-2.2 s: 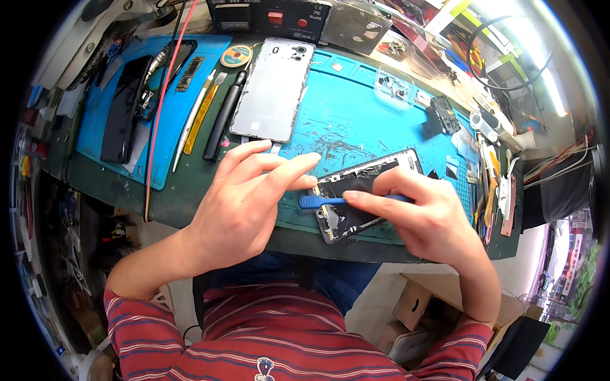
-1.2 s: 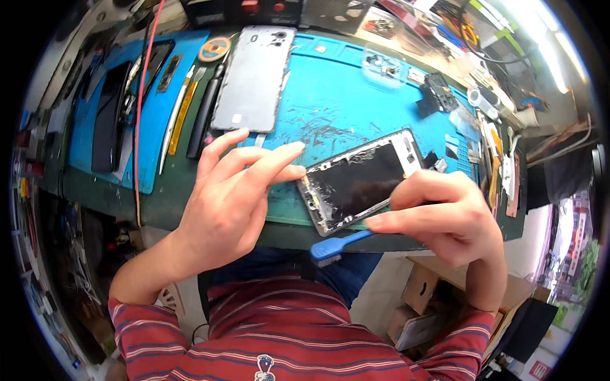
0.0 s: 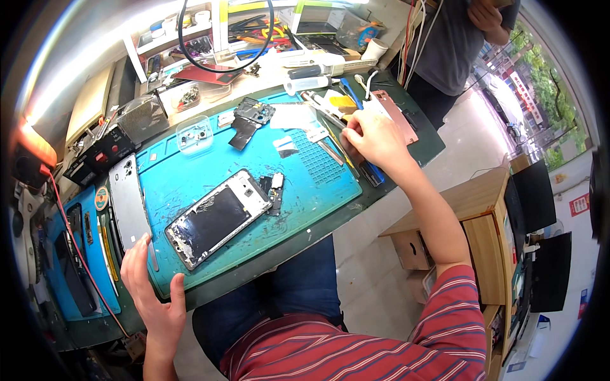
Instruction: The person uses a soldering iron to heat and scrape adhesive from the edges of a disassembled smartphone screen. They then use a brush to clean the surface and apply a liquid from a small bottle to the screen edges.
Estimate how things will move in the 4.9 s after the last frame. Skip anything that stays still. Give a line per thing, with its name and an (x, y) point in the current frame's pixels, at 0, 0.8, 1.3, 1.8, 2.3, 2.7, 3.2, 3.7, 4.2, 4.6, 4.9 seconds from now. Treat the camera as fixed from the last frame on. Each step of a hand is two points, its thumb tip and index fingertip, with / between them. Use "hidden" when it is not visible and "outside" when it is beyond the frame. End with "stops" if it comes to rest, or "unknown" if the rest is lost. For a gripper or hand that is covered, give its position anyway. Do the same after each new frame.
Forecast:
metal tweezers with yellow patch: (341, 124) (356, 154) (227, 269) (228, 269) (225, 267) (207, 234) (188, 215) (191, 224) (189, 224) (193, 228) (188, 229)
left hand: (177, 274)/(143, 241) (187, 282)/(178, 263) (205, 294)/(195, 274) (206, 297)/(196, 276) (205, 296)/(197, 276) (206, 294)/(196, 275) (207, 294)/(197, 273) (204, 293)/(196, 274) (199, 295)/(196, 274) stops
right hand: (341, 133)/(348, 133) (353, 142)/(342, 124) (217, 277)/(200, 261) (217, 273)/(198, 261) (215, 272)/(194, 261) (199, 256)/(189, 238) (179, 248)/(174, 232) (182, 255)/(173, 240) (175, 255)/(175, 240) (188, 263)/(182, 249) (182, 262)/(180, 248)

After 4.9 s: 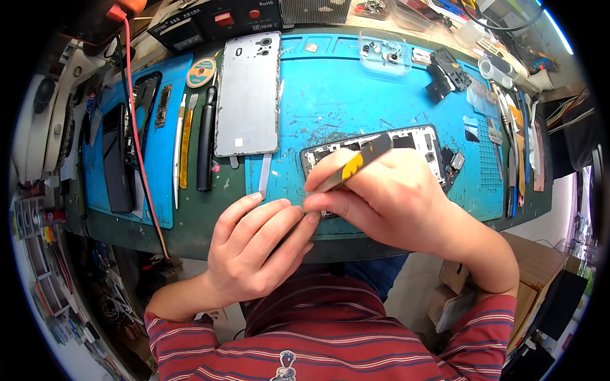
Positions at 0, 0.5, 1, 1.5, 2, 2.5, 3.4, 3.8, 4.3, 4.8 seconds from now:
blue cleaning brush: (525, 128) (525, 128) (525, 128) (529, 132) (368, 170) (368, 195) (401, 187) (374, 201) (232, 280) (233, 283)
metal tweezers with yellow patch: (350, 168) (486, 140) (488, 160) stops
red spray can with straw: (51, 216) (51, 216) (51, 216) (51, 216) (51, 216) (51, 216) (51, 216) (57, 209) (146, 309) (162, 302)
left hand: (293, 241)/(308, 217) (297, 232)/(307, 205) (275, 229)/(279, 204) (296, 238)/(297, 220) (330, 257)/(324, 207) (324, 259)/(317, 223) (62, 216)/(45, 244) (49, 202)/(34, 212) (161, 302)/(144, 309) (175, 294)/(168, 304)
right hand: (311, 204)/(321, 186) (489, 156)/(486, 133) (524, 157)/(526, 158) (530, 150)/(531, 145) (417, 182)/(385, 158) (420, 187)/(382, 166) (429, 208)/(409, 184) (388, 239)/(377, 235) (251, 282)/(236, 268) (250, 285)/(235, 271)

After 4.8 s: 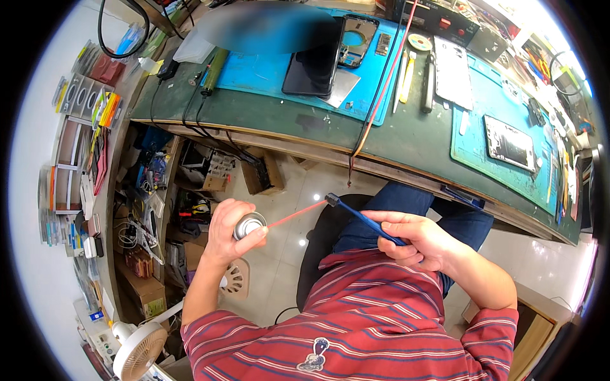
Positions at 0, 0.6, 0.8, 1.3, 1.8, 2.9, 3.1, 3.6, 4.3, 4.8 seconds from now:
blue cleaning brush: (368, 221) (368, 220) (368, 222) (430, 201) (508, 141) (501, 149) (503, 160) (503, 148) (505, 171) (503, 142)
red spray can with straw: (250, 229) (249, 227) (201, 197) (141, 97) (179, 66) stops
left hand: (263, 228)/(267, 229) (264, 229)/(268, 227) (215, 194)/(181, 184) (142, 80)/(112, 88) (368, 119)/(398, 94) (448, 115)/(486, 88) (446, 114)/(485, 89) (447, 113)/(486, 89) (446, 112)/(486, 91) (446, 104)/(482, 81)
right hand: (385, 227)/(362, 215) (385, 226)/(363, 216) (386, 229)/(363, 217) (452, 235)/(443, 210) (528, 168)/(523, 145) (521, 166)/(511, 149) (524, 165)/(513, 147) (524, 170)/(515, 151) (526, 176)/(515, 157) (527, 162)/(518, 143)

